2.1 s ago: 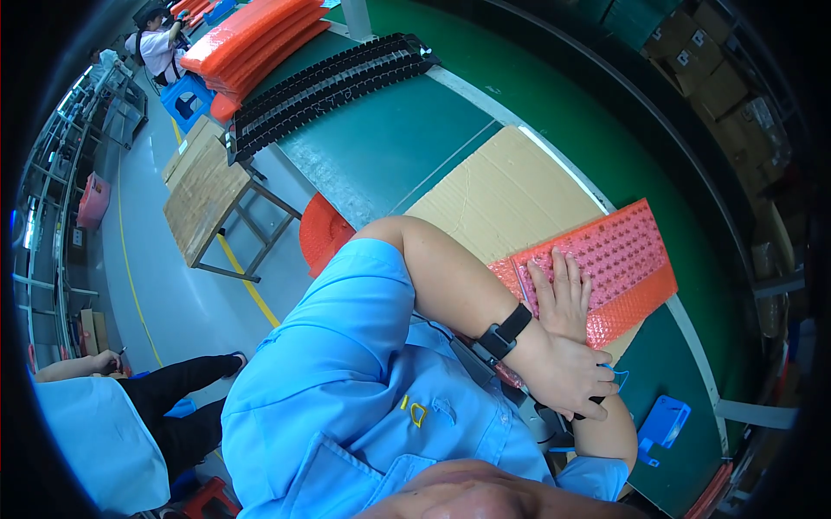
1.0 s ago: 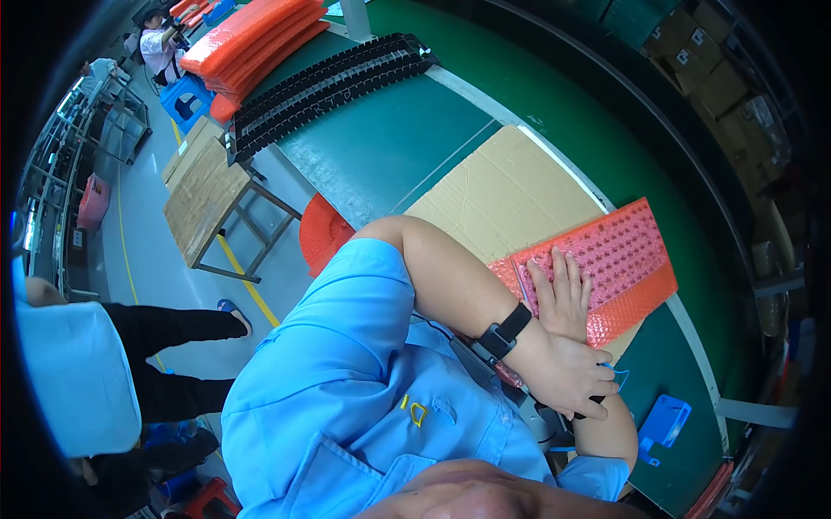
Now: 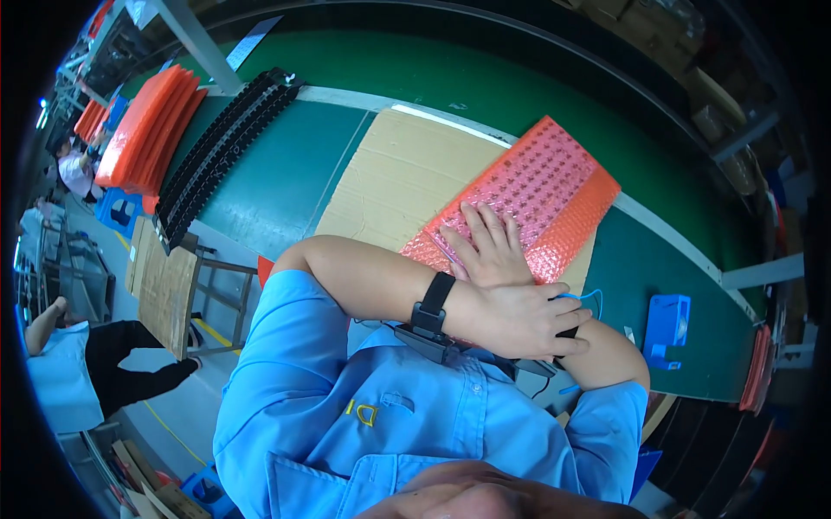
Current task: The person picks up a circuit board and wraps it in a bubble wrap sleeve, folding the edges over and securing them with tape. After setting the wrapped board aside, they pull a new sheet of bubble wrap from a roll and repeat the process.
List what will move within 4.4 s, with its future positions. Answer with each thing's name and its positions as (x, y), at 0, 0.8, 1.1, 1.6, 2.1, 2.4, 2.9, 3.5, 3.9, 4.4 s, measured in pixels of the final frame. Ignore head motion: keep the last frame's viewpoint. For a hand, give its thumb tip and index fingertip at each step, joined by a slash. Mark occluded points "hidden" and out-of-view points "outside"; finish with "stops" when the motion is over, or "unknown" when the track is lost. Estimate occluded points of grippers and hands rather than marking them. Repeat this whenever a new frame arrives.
white keyboard circuit board: (253, 42) (253, 42) (253, 42) (253, 42) (296, 33) (301, 32) (338, 13) (402, 108) (636, 105) (514, 210)
left hand: (551, 360)/(586, 343) (545, 364)/(589, 342) (531, 195)/(559, 152) (275, 62)/(259, 68) (275, 67)/(248, 64) (292, 71)/(259, 63) (340, 40)/(307, 25) (360, 167)/(339, 77) (400, 179)/(380, 95) (439, 241)/(443, 207)
right hand: (455, 266)/(445, 227) (443, 262)/(439, 226) (450, 267)/(443, 230) (453, 271)/(446, 233) (454, 281)/(446, 240) (457, 283)/(448, 242) (459, 273)/(449, 234) (460, 200)/(429, 149) (676, 111)/(675, 82) (569, 169)/(565, 160)

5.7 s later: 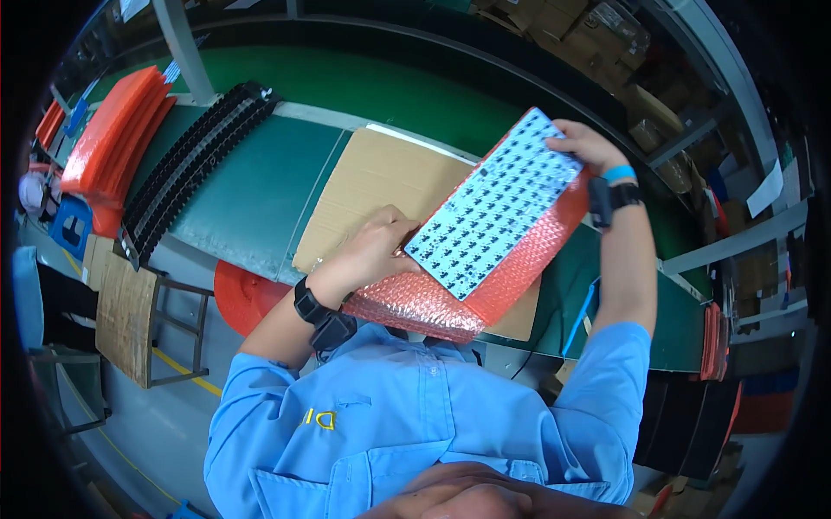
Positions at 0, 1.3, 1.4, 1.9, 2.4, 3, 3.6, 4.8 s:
pink bubble wrap sheet: (483, 266) (513, 246) (504, 245) (466, 263) (466, 266) (463, 263) (436, 255) (449, 296)
white keyboard circuit board: (493, 204) (643, 168) (608, 170) hidden hidden hidden hidden hidden
left hand: (414, 259)/(423, 221) (356, 317)/(359, 313) (366, 325)/(370, 322) (364, 341)/(370, 337) (361, 344)/(366, 340) (368, 293)/(354, 279) (382, 277)/(379, 251) (322, 302)/(307, 299)
right hand: (544, 140)/(536, 134) (696, 168)/(708, 150) (637, 162)/(648, 151) (423, 303)/(439, 270) (418, 300)/(411, 257) (410, 297)/(410, 254) (492, 155)/(501, 163) (535, 316)/(552, 310)

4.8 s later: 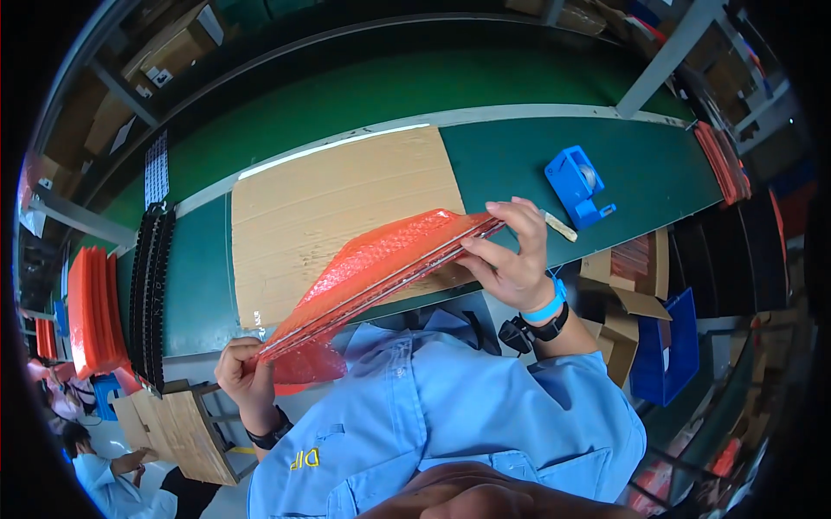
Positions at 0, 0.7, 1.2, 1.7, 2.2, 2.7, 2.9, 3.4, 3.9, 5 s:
pink bubble wrap sheet: (377, 279) (373, 276) (369, 226) (376, 223) (373, 222) (373, 222) (373, 222) (373, 222) (373, 222) (381, 259)
white keyboard circuit board: (156, 169) (156, 169) (156, 169) (156, 169) (197, 131) (222, 109) (282, 121) (311, 189) (333, 227) (314, 227)
left hand: (272, 347)/(258, 352) (267, 347)/(254, 354) (300, 265)/(291, 276) (308, 277)/(295, 286) (225, 155)/(190, 160) (211, 152)/(203, 158) (266, 241)/(224, 200) (271, 252)/(267, 234) (308, 264)/(298, 245) (309, 287)/(297, 279)
right hand: (465, 252)/(465, 241) (470, 224)/(494, 196) (404, 114)/(412, 92) (342, 287)/(310, 254) (339, 294)/(306, 261) (327, 297)/(300, 259) (303, 265)/(296, 221) (420, 135)/(397, 116) (425, 160)/(418, 122) (431, 78)/(423, 65)

